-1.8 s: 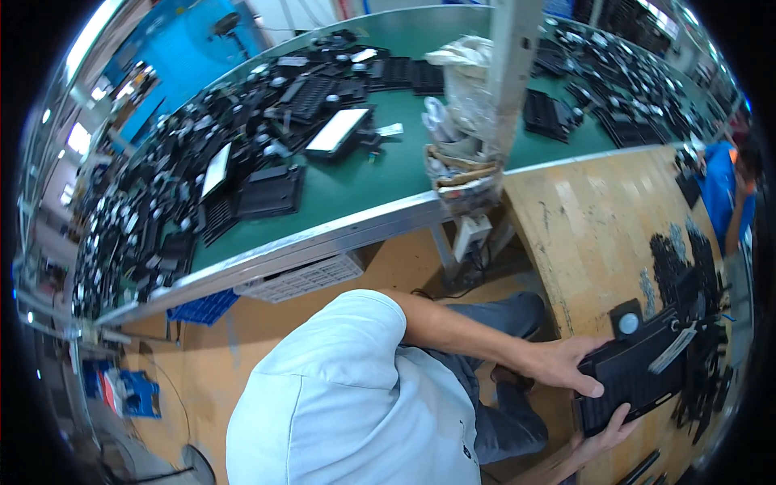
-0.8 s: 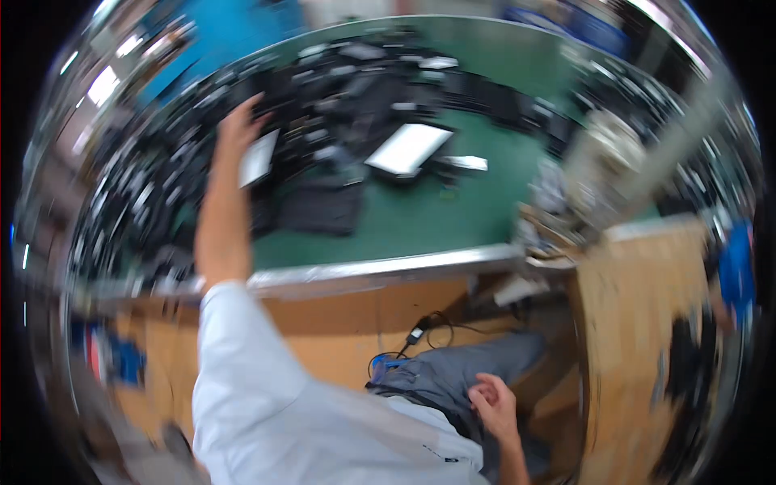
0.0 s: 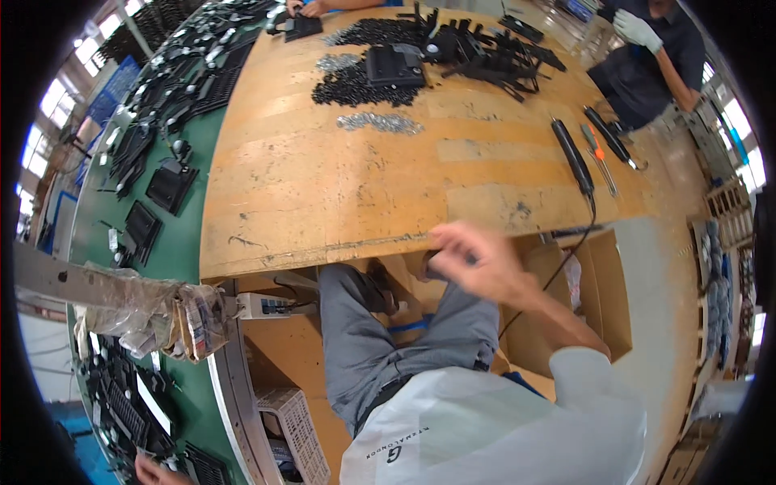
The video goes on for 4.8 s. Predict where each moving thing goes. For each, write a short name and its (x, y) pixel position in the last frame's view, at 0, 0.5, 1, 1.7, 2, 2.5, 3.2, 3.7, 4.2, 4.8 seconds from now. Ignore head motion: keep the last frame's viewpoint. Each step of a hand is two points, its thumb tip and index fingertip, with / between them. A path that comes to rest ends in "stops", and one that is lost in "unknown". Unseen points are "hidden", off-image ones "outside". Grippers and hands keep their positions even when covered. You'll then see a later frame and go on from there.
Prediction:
black floodlight with motion sensor: (395, 65) (395, 65) (395, 65) (394, 35) (450, 51) (475, 167) (454, 157) (449, 162) (466, 163) (480, 158)
black U-shaped metal bracket: hidden hidden hidden hidden hidden hidden hidden hidden (504, 22) (473, 129)
left hand: (143, 456)/(142, 454) (352, 208)/(345, 210) (378, 136)/(373, 140) (385, 138)/(381, 141) (371, 126)/(366, 130) (439, 198)/(441, 168) (440, 212)/(454, 193) (433, 222)/(455, 197) (448, 215)/(466, 197) (437, 178)/(440, 162)
right hand: (439, 262)/(437, 234) (517, 197)/(521, 172) (421, 97)/(429, 83) (410, 14)/(415, 19) (494, 34)/(497, 45) (496, 204)/(494, 201) (522, 102)/(522, 95) (462, 56)/(468, 57) (535, 47)/(535, 39) (475, 175)/(481, 166)

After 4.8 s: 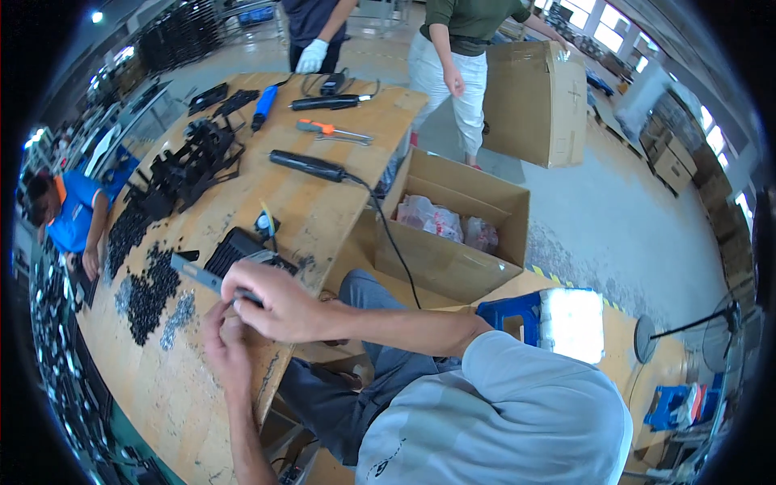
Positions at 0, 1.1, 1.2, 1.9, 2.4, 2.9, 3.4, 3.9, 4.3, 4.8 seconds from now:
black floodlight with motion sensor: (242, 257) (242, 257) (242, 257) (254, 270) (259, 272) (251, 275) stops
black U-shaped metal bracket: (204, 276) (217, 293) (221, 292) (223, 288) (230, 294) (231, 301) stops
black corded electric screwdriver: (307, 165) (307, 165) (307, 165) (307, 165) (320, 174) (391, 266) (384, 289) (359, 180) (345, 147) (353, 141)
left hand: (235, 319)/(226, 303) (205, 282)/(194, 274) (207, 277)/(198, 269) (246, 274)/(237, 254) (249, 273)/(242, 254) (241, 305)/(236, 295) (167, 296)/(165, 288) (176, 285)/(177, 279) (176, 290)/(176, 285) (150, 284)/(152, 281)
right hand: (238, 305)/(231, 297) (257, 324)/(239, 318) (257, 323)/(241, 317) (313, 168)/(318, 135) (334, 198)/(332, 188) (404, 280)/(390, 267) (398, 315)/(394, 297) (362, 195)/(366, 194) (336, 147)/(342, 158) (342, 138)/(347, 150)

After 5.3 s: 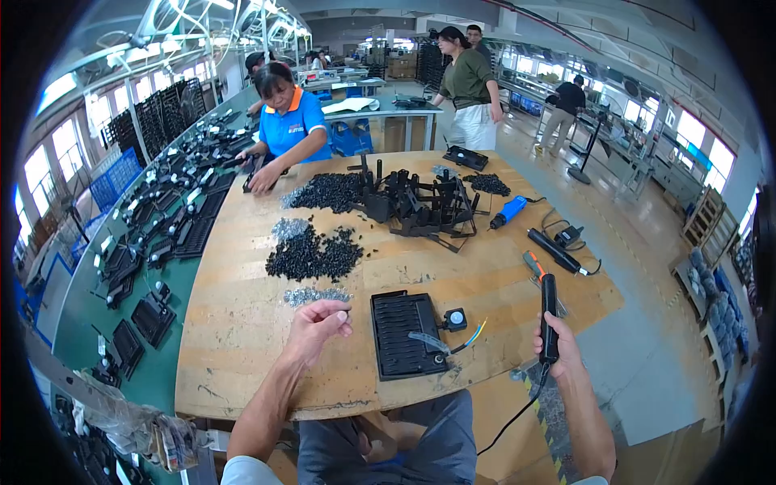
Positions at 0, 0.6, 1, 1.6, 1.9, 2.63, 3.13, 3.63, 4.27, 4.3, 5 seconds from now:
black corded electric screwdriver: (548, 318) (542, 315) (557, 276) (561, 287) (570, 328) (647, 418) (555, 392) (416, 415) (417, 427) (416, 427) (414, 419)
small black screw: (348, 314) (349, 317) (351, 304) (357, 315) (371, 315) (358, 322) (334, 305) (353, 344) (366, 352) (366, 353) (378, 349)
left hand: (341, 312)/(346, 307) (345, 319)/(349, 313) (347, 308)/(353, 301) (348, 315)/(355, 313) (365, 318)/(370, 316) (349, 321)/(358, 319) (329, 307)/(333, 300) (346, 344)/(350, 338) (360, 353)/(365, 347) (360, 353)/(365, 347) (367, 348)/(379, 346)
right hand: (549, 312)/(544, 318) (542, 306)/(538, 315) (553, 264)/(551, 277) (562, 272)/(559, 285) (569, 320)/(566, 328) (629, 450)/(644, 421) (539, 443)/(535, 387) (402, 457)/(409, 423) (398, 468)/(412, 438) (398, 467)/(413, 438) (399, 462)/(412, 430)

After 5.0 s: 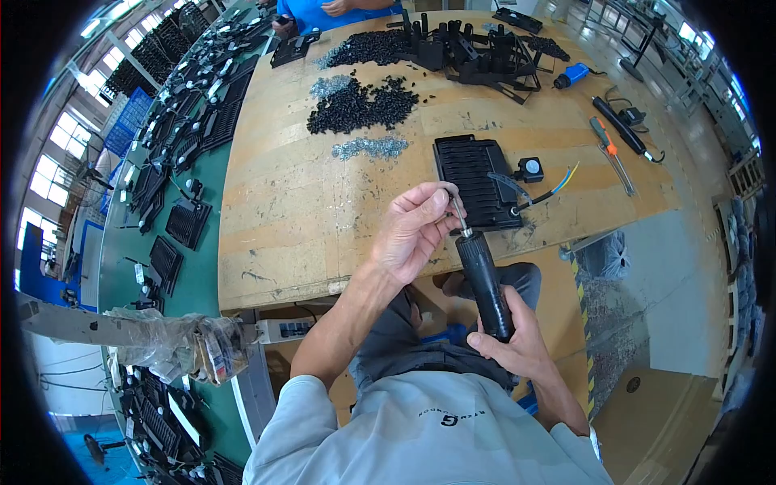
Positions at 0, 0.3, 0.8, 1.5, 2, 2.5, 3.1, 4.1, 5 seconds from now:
black corded electric screwdriver: (484, 285) (483, 285) (473, 287) (466, 296) (495, 302) (499, 303) (514, 318) (504, 309) (498, 305)
small black screw: (450, 194) (450, 197) (441, 201) (439, 210) (479, 220) (488, 225) (504, 241) (490, 231) (487, 229)
left hand: (437, 192)/(450, 192) (438, 196)/(449, 197) (432, 200)/(441, 202) (434, 214)/(445, 217) (461, 245)/(468, 235) (469, 342)/(467, 349) (378, 169)/(379, 163) (480, 216)/(481, 211) (481, 221)/(480, 217)
right hand: (468, 338)/(480, 299) (470, 338)/(479, 301) (458, 338)/(467, 299) (451, 346)/(461, 322) (470, 344)/(485, 309) (479, 346)/(494, 319) (491, 358)/(505, 334) (487, 342)/(496, 323) (480, 338)/(489, 321)

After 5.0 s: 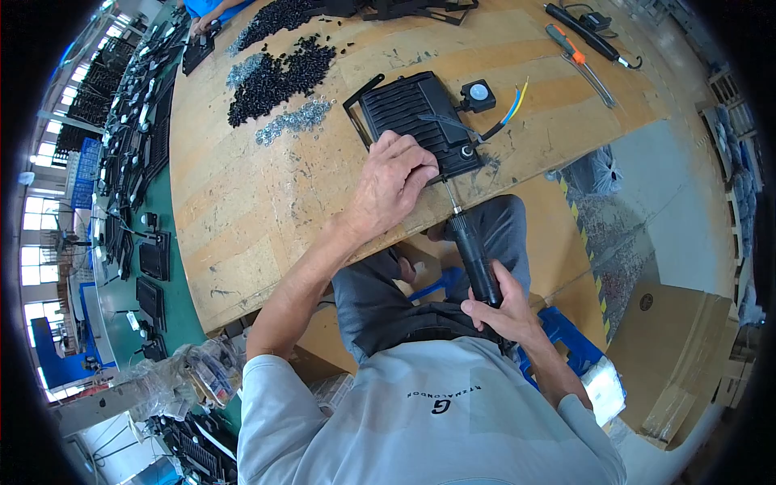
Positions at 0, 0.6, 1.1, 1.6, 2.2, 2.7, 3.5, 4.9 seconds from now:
left hand: (431, 171)/(429, 167) (429, 163)/(427, 162) (425, 169)/(425, 166) (422, 186)/(424, 173) (424, 192)/(437, 176) (434, 181)/(436, 173) (421, 185)/(428, 174) (412, 186)/(430, 173)

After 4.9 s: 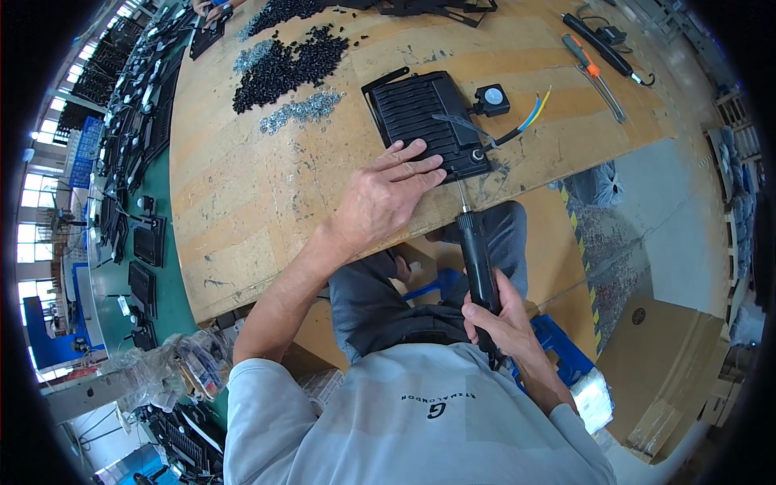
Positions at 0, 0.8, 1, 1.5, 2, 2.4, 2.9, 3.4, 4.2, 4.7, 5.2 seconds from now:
black floodlight with motion sensor: (430, 126) (425, 126) (426, 124) (426, 126) (422, 121) (427, 126) (437, 113) (451, 145) (440, 156) stops
black U-shaped metal bracket: (380, 131) (376, 130) (374, 130) (375, 130) (371, 130) (378, 134) (434, 66) (483, 107) (490, 149) stops
black corded electric screwdriver: (479, 267) (484, 266) (487, 264) (487, 263) (491, 253) (495, 300) (504, 311) (496, 308) (475, 309) (488, 316) (480, 272)
left hand: (419, 186)/(438, 174) (419, 186)/(438, 174) (420, 186)/(439, 171) (420, 188)/(440, 172) (418, 183)/(438, 169) (423, 182)/(435, 169) (364, 151)/(363, 133) (431, 201)/(448, 184) (313, 90)/(314, 87) (283, 77)/(288, 71) (398, 181)/(411, 177)
right hand: (462, 305)/(468, 281) (469, 302)/(476, 283) (471, 304)/(478, 283) (473, 300)/(478, 277) (479, 294)/(485, 270) (486, 339)/(484, 305) (489, 336)/(491, 314) (486, 333)/(486, 308) (467, 340)/(472, 314) (482, 353)/(478, 322) (468, 335)/(474, 279)

